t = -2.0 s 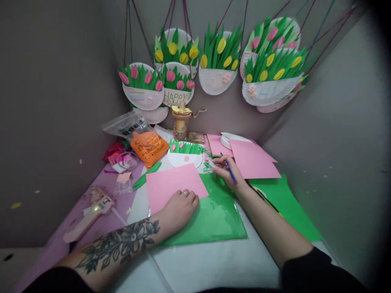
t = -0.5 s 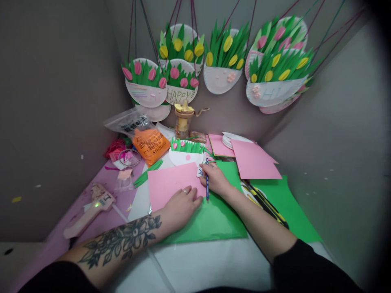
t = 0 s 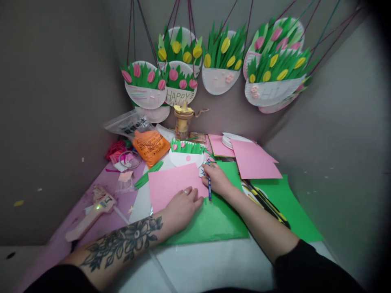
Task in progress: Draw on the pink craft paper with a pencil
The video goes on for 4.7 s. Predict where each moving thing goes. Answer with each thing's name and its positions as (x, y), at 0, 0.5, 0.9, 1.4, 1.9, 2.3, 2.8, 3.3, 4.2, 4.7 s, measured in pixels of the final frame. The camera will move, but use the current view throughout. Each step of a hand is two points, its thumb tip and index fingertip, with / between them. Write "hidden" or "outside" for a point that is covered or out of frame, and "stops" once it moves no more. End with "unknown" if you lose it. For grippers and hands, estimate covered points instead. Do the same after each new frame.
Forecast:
blue patterned pencil: (210, 185) (212, 188) (209, 183) (207, 185) (208, 183) (235, 174) (229, 177) (221, 172) stops
white eraser with blue marking: (202, 172) (203, 174) (203, 170) (201, 171) (203, 170) (212, 170) (225, 169) hidden hidden hidden
right hand: (205, 179)/(202, 176) (205, 178)/(204, 176) (205, 178)/(204, 175) (203, 178)/(202, 177) (205, 176)/(205, 174) (219, 165)/(208, 173) (222, 164)/(205, 167) (202, 173)/(209, 175) stops

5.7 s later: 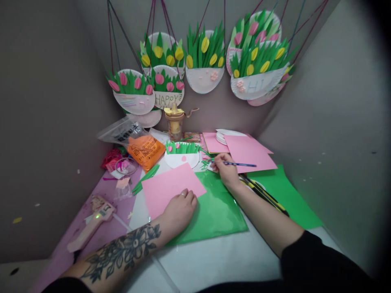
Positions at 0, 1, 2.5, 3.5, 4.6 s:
blue patterned pencil: (236, 164) (221, 181) (212, 181) (204, 191) (184, 186)
white eraser with blue marking: (213, 166) (202, 168) (201, 171) (182, 175) (193, 185)
left hand: (191, 205)/(195, 199) (192, 202)/(196, 198) (194, 203)/(197, 195) (186, 179)/(183, 176) (193, 191)/(190, 181)
right hand: (215, 159)/(216, 162) (205, 179)/(212, 170) (204, 178)/(204, 169) (213, 180)/(202, 173) (261, 199)/(259, 197)

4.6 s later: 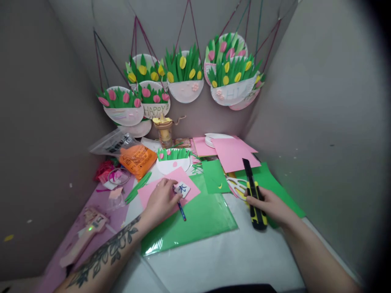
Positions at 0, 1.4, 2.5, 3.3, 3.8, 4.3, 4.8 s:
white eraser with blue marking: (182, 189) (209, 180) (211, 183) (215, 199) (215, 198) (215, 200) (213, 203)
black and yellow utility knife: (254, 196) (229, 198) (228, 198) (235, 225) (233, 221) (230, 218) (226, 219)
left hand: (182, 195)/(180, 186) (206, 179)/(206, 173) (207, 182)/(207, 176) (223, 206)/(214, 200) (220, 206)/(211, 192) (220, 207)/(211, 194) (217, 209)/(210, 199)
right hand: (245, 197)/(244, 195) (231, 206)/(228, 199) (231, 205)/(229, 202) (241, 240)/(239, 233) (240, 233)/(238, 228) (237, 230)/(235, 225) (239, 233)/(231, 225)

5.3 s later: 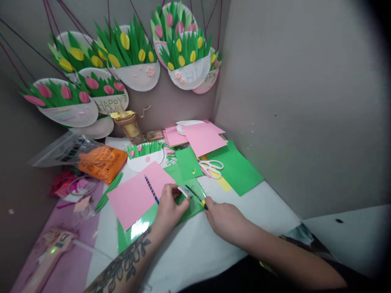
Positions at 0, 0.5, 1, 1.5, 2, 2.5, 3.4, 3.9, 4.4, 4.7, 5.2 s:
left hand: (187, 197)/(180, 189) (187, 197)/(181, 189) (188, 197)/(181, 189) (187, 196)/(181, 190) (187, 194)/(180, 185) (187, 195)/(181, 185) (184, 199)/(181, 185) (181, 195)/(178, 185) (184, 194)/(174, 180) (185, 194)/(177, 181) (186, 194)/(176, 184)
right hand: (209, 211)/(208, 206) (210, 214)/(207, 211) (210, 214)/(205, 208) (209, 212)/(202, 205) (213, 213)/(204, 206) (218, 215)/(206, 207) (212, 207)/(212, 203) (209, 205)/(210, 200) (208, 209)/(208, 204) (208, 213)/(208, 208) (208, 218)/(207, 213)

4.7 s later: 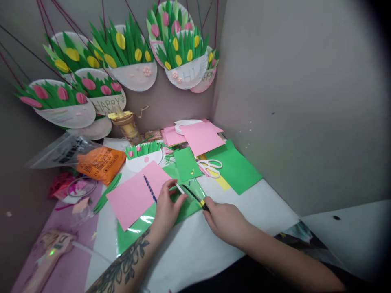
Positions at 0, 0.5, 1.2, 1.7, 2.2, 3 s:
black and yellow utility knife: (201, 203) (200, 207) (194, 203) (198, 207) (193, 208) (190, 200)
left hand: (184, 194)/(176, 181) (185, 193)/(175, 183) (186, 192)/(177, 183) (183, 196)/(173, 187) stops
right hand: (206, 212)/(207, 207) (207, 217)/(205, 212) (201, 213)/(199, 206) (204, 216)/(203, 210) (207, 221)/(199, 212) (203, 217)/(196, 204)

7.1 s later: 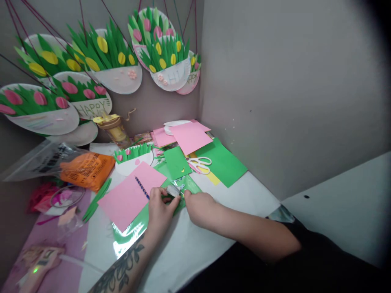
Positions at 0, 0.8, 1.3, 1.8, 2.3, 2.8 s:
white eraser with blue marking: (173, 190) (167, 189) (158, 187) (155, 188) (156, 183) (154, 184)
black and yellow utility knife: (183, 195) (189, 192) (172, 184) (172, 176) (175, 195) (172, 194)
left hand: (177, 196)/(167, 196) (168, 195)/(158, 190) (158, 192)/(155, 186) (153, 190)/(151, 192) stops
right hand: (193, 208)/(188, 198) (181, 187)/(183, 184) (164, 185)/(168, 173) (174, 185)/(167, 169) (186, 200)/(172, 189) (180, 200)/(169, 188)

